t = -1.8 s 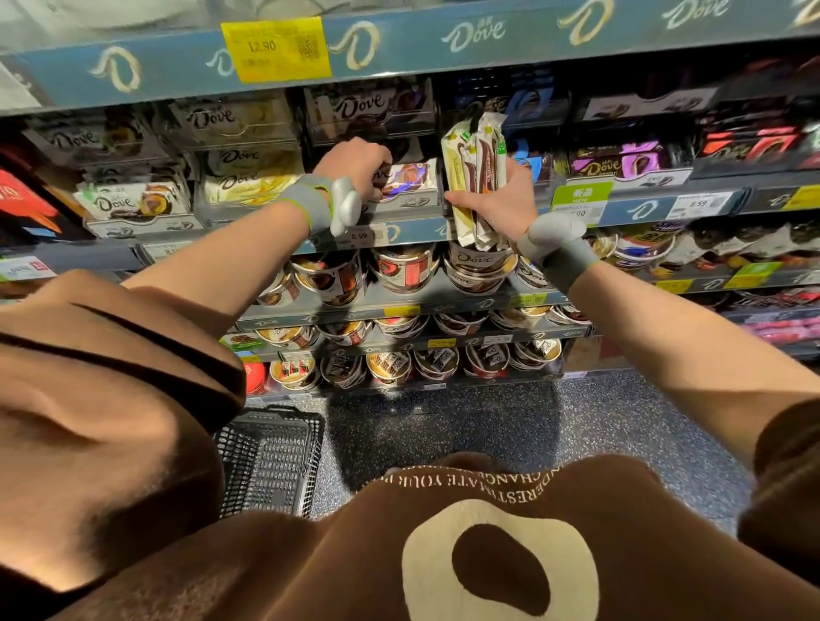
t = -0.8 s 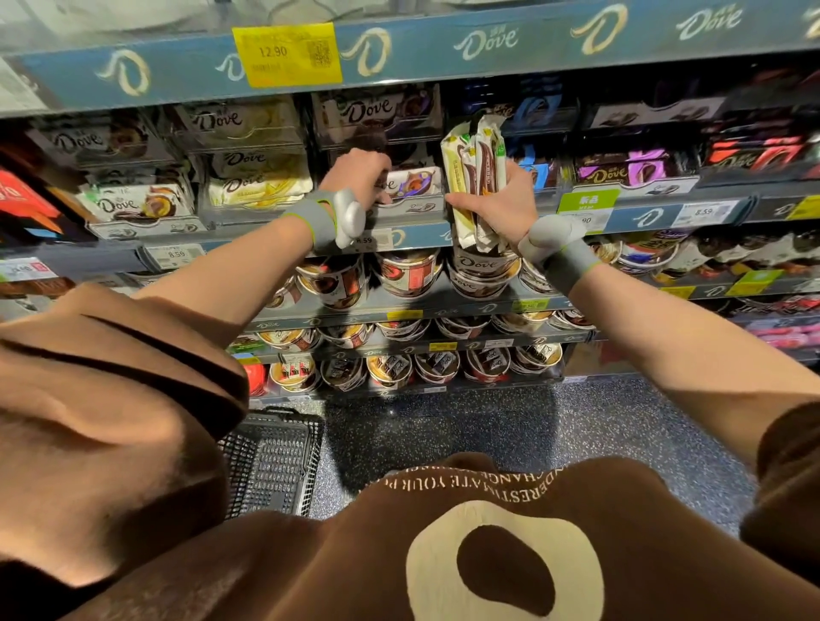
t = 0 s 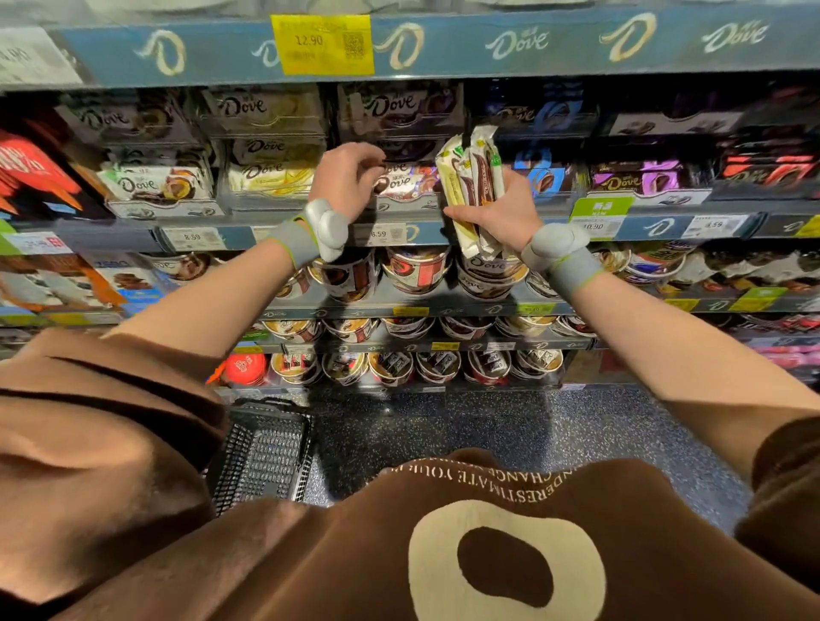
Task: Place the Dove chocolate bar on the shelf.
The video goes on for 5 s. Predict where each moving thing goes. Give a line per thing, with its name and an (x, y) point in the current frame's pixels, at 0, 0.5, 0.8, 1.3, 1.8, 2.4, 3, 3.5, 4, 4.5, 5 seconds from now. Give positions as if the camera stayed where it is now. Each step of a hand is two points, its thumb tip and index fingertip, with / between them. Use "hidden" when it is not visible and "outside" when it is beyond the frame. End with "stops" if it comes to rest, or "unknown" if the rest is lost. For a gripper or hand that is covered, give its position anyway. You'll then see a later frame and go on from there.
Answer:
white and yellow Dove bar: (457, 196) (400, 203) (379, 192) (333, 193) (331, 228) (288, 184) (260, 168) (256, 181) (263, 183) (244, 181) (244, 181)
pair of white and brown Dove bars: (478, 192) (425, 203) (411, 191) (383, 196) (369, 204) (364, 176) (327, 143) (318, 157) (340, 209) (323, 207) (291, 209)
white and yellow Dove bar: (493, 183) (446, 191) (432, 179) (402, 179) (382, 189) (379, 168) (338, 142) (331, 153) (356, 198) (352, 184) (326, 180)
left hand: (378, 168)/(380, 160) (367, 261)/(365, 257) (366, 239)/(361, 235) (328, 248)/(326, 243) (308, 177)/(309, 173) (250, 159)/(245, 153) (229, 159)/(228, 155) (226, 171)/(228, 154) (217, 189)/(229, 165) (222, 244)/(234, 244) (262, 241)/(260, 245)
right hand: (446, 214)/(470, 191) (383, 194)/(434, 198) (360, 177)/(426, 184) (345, 197)/(375, 193) (328, 226)/(362, 205) (345, 196)/(360, 181) (324, 177)/(349, 162) (313, 195)/(344, 173) (330, 168)/(312, 188) (310, 180)/(312, 189) (277, 188)/(270, 198)

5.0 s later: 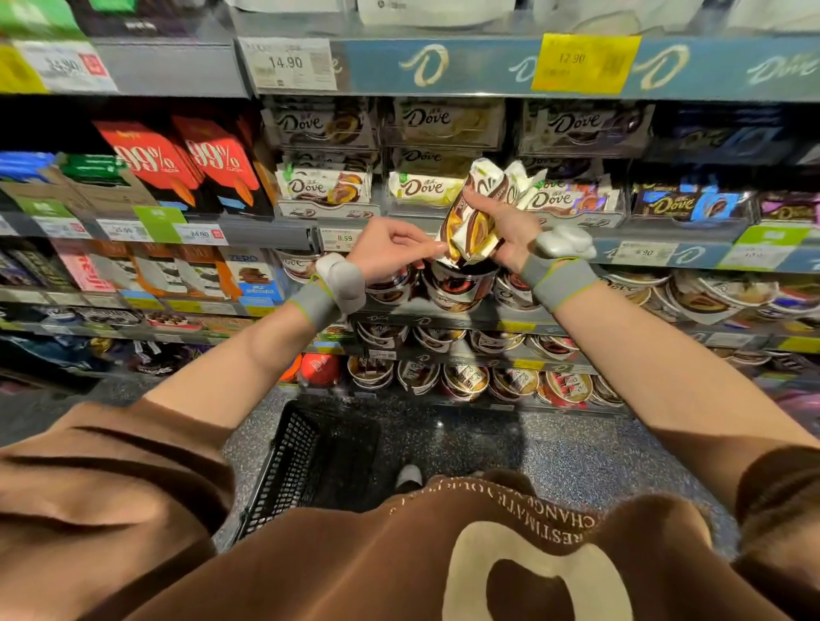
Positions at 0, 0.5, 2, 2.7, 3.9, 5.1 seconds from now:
pair of white and brown Dove bars: (471, 218) (450, 209) (433, 226) (313, 159) (272, 173) (276, 172)
white and yellow Dove bar: (515, 192) (495, 212) (482, 227) (414, 182) (366, 169) (369, 178)
left hand: (442, 247)/(436, 250) (421, 245)/(419, 231) (400, 197)/(389, 210) (303, 155)/(307, 159) (286, 185)/(282, 163) (293, 182)/(284, 166)
right hand: (460, 197)/(455, 206) (474, 203)/(467, 206) (442, 209)/(426, 223) (369, 179)/(381, 188) (348, 186)/(364, 170) (360, 192)/(370, 174)

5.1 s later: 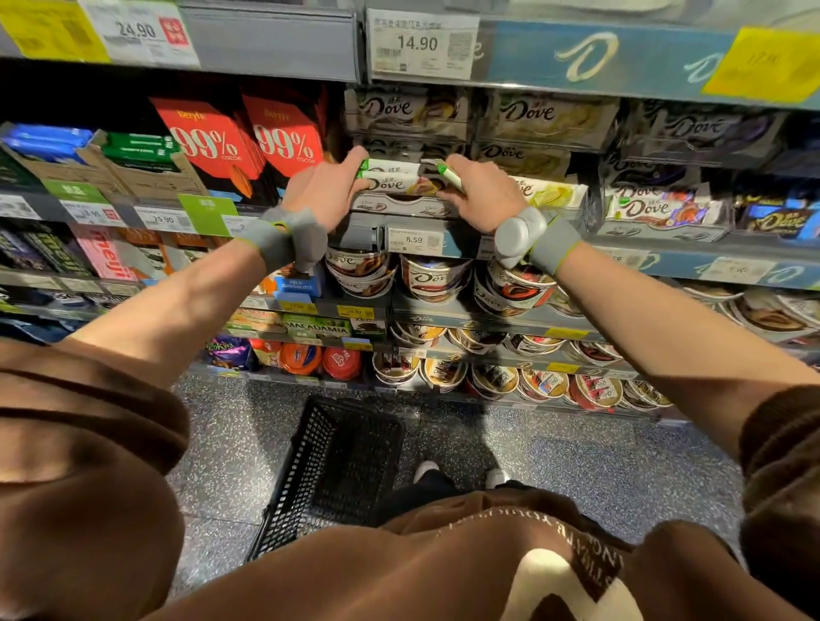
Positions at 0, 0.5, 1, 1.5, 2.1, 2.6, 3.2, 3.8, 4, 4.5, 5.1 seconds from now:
white and yellow Dove bar: (451, 175) (447, 180) (449, 168) (524, 189) (584, 217) (566, 210) (533, 227) (532, 194) (534, 187) stops
left hand: (366, 176)/(355, 157) (366, 183)/(368, 156) (344, 172)/(352, 166) (361, 169)/(355, 162) (428, 186)/(425, 191) (493, 200)/(489, 191) (496, 231)/(478, 214) (492, 193)/(487, 184) (487, 179)/(487, 172) (479, 182)/(484, 169) (476, 179)/(481, 164)
right hand: (441, 192)/(451, 171) (434, 195)/(446, 179) (440, 185)/(454, 167) (495, 169)/(507, 194) (593, 222)/(578, 221) (591, 229)/(588, 219) (569, 246)/(566, 233) (582, 206)/(582, 196) (585, 195)/(585, 186) (583, 192)/(591, 184) (573, 195)/(587, 205)

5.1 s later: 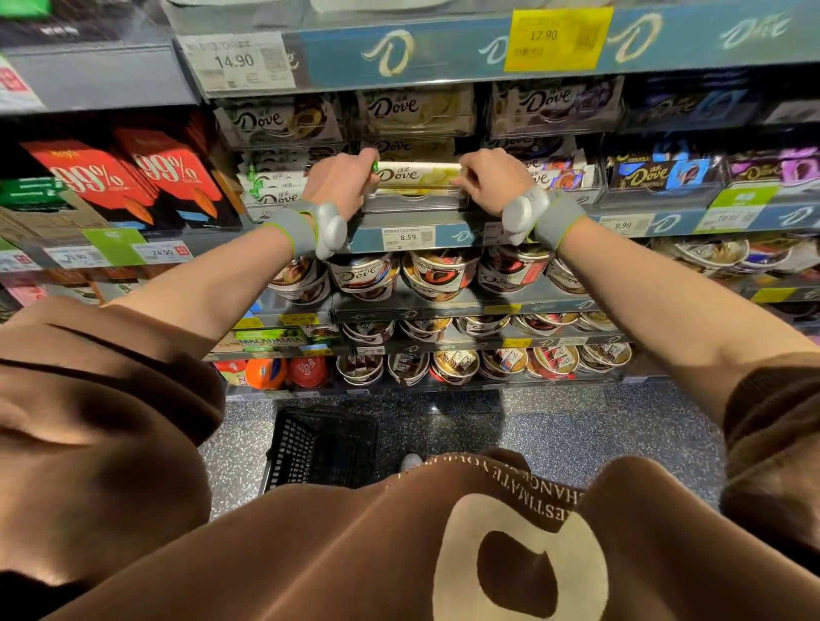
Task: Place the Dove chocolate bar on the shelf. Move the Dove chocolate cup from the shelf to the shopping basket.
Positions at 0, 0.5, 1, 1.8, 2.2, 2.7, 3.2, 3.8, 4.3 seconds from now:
left hand: (362, 176)/(366, 161) (360, 169)/(373, 159) (363, 171)/(371, 169) (364, 181)/(365, 179) (353, 215)/(351, 210) (346, 311)/(346, 309) (350, 307)/(341, 294) (359, 308)/(344, 295) (359, 297)/(353, 271)
right hand: (455, 178)/(471, 186) (453, 171)/(467, 176) (449, 180)/(466, 180) (469, 196)/(458, 173) (467, 228)/(471, 227) (447, 326)/(450, 327) (413, 323)/(414, 321) (409, 330)/(411, 328) (436, 319)/(438, 318)

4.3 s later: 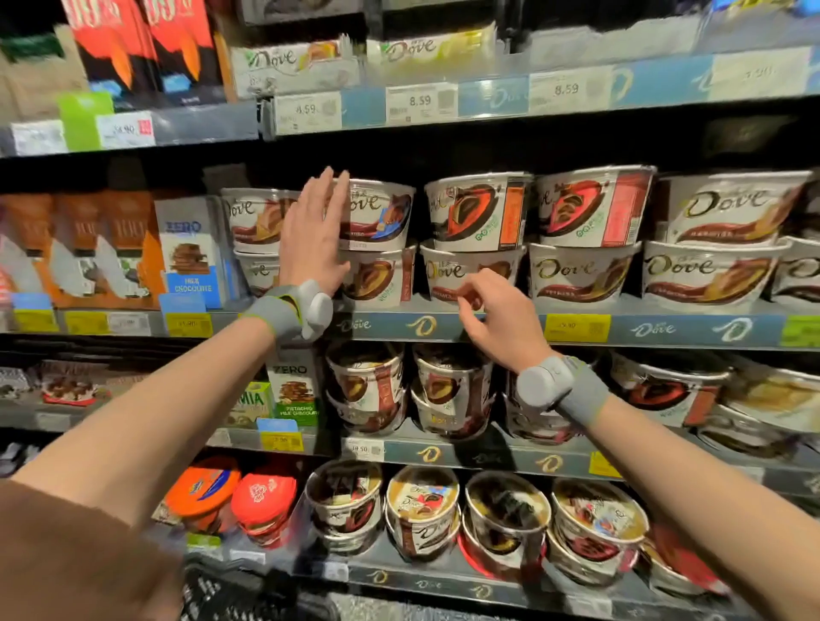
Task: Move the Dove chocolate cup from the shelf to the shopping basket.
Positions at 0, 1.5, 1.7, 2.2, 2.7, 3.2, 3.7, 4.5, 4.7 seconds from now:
Dove cup with blue label: (369, 214) (348, 226) (343, 227) (308, 243) (179, 391) outside outside outside outside
Dove cup with orange label: (478, 211) (474, 214) (473, 212) (459, 216) (352, 317) (203, 570) outside outside outside
left hand: (348, 266)/(341, 174) (342, 279)/(303, 210) (337, 280)/(298, 208) (309, 294)/(262, 226) (203, 444)/(119, 398) outside outside outside outside
right hand: (461, 298)/(465, 300) (505, 247)/(487, 165) (497, 251)/(489, 166) (484, 257)/(484, 192) (374, 359)/(384, 311) (252, 587)/(220, 527) outside outside outside

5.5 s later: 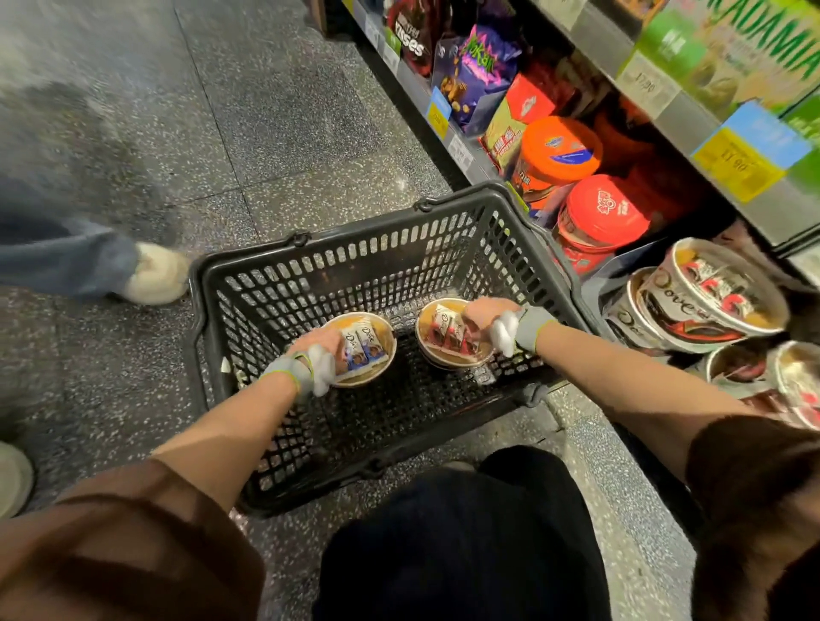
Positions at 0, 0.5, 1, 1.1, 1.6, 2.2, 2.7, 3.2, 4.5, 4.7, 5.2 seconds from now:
Dove cup with blue label: (355, 348) (372, 373) stops
Dove cup with orange label: (454, 333) (469, 343) stops
Dove cup with brown stripe: outside outside outside outside outside outside outside outside (365, 307) (363, 318) (358, 325)
Dove cup with brown stripe: outside outside outside outside outside outside outside outside (459, 297) (452, 300) (445, 305)
left hand: (339, 368)/(336, 360) (470, 271)/(475, 271) (649, 290)/(650, 286) (678, 297)/(679, 293) outside outside outside outside (374, 358)/(370, 296) (371, 367)/(366, 305) (367, 375)/(354, 322)
right hand: (472, 332)/(474, 325) (629, 312)/(637, 328) (800, 435)/(789, 448) outside outside outside outside outside (506, 328)/(488, 278) (502, 330)/(483, 282) (510, 322)/(486, 298)

